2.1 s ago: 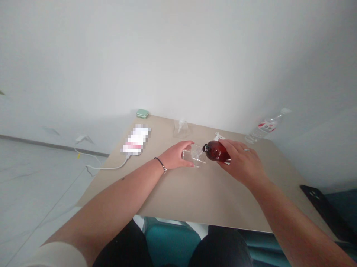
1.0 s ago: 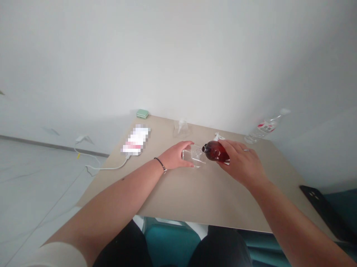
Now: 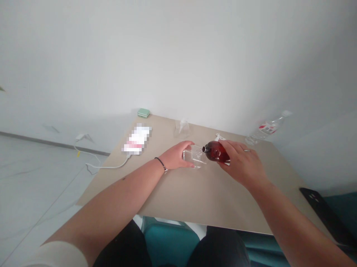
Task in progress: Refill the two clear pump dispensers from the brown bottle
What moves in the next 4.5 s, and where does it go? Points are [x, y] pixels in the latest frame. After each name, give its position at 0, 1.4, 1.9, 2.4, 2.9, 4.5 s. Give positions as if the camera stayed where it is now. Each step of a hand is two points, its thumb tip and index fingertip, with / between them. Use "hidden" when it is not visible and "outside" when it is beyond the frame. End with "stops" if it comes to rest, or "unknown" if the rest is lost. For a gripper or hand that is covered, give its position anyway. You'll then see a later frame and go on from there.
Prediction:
brown bottle with white label: [217, 152] [217, 152] [217, 152] [217, 151] [217, 151] [226, 149]
right hand: [222, 157]/[219, 141] [223, 157]/[219, 141] [223, 157]/[220, 142] [224, 156]/[220, 141] [224, 156]/[220, 141] [216, 153]/[229, 138]

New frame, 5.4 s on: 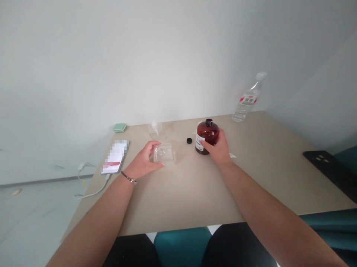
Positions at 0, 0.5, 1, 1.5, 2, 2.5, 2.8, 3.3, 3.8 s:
brown bottle with white label: [204, 138] [206, 137] [207, 137] [204, 143] [180, 151] stops
clear square dispenser bottle: [165, 154] [174, 140] [177, 140] [175, 135] stops
left hand: [164, 164]/[160, 145] [174, 149]/[170, 131] [177, 147]/[172, 130] [169, 152]/[166, 138] [167, 150]/[169, 137] [167, 148]/[167, 138] [167, 147]/[168, 140] [169, 148]/[168, 135] [168, 148]/[166, 135]

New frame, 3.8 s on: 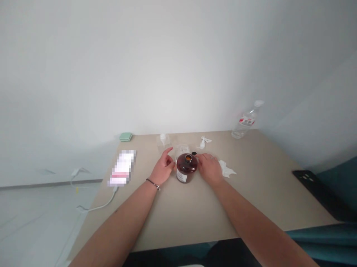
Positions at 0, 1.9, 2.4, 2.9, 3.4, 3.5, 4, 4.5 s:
large crumpled white tissue: [226, 170] [226, 170] [226, 170] [226, 170] [226, 170] [226, 170] [226, 170] [191, 142]
right hand: [199, 161]/[195, 157] [203, 158]/[199, 152] [204, 159]/[199, 151] [207, 144]/[198, 140] [204, 139]/[205, 139] [205, 139]/[204, 139] [214, 159]/[214, 155] [186, 141]/[185, 137]

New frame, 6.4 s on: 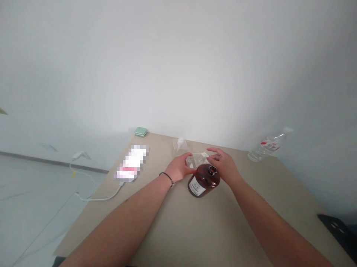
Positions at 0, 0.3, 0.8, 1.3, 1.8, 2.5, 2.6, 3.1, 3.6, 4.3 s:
white pump head: [219, 157] [219, 157] [219, 157] [219, 157] [219, 157] [212, 144] [211, 145] [201, 155] stops
large crumpled white tissue: [205, 156] [204, 156] [204, 158] [230, 161] [232, 166] [235, 174] stops
right hand: [208, 158]/[206, 150] [207, 158]/[206, 150] [207, 160]/[205, 156] [230, 157]/[233, 151] [227, 161]/[218, 156] [213, 144]/[210, 141] [210, 146]/[208, 142] [199, 156]/[200, 153] [208, 156]/[205, 157] [212, 160]/[207, 161]

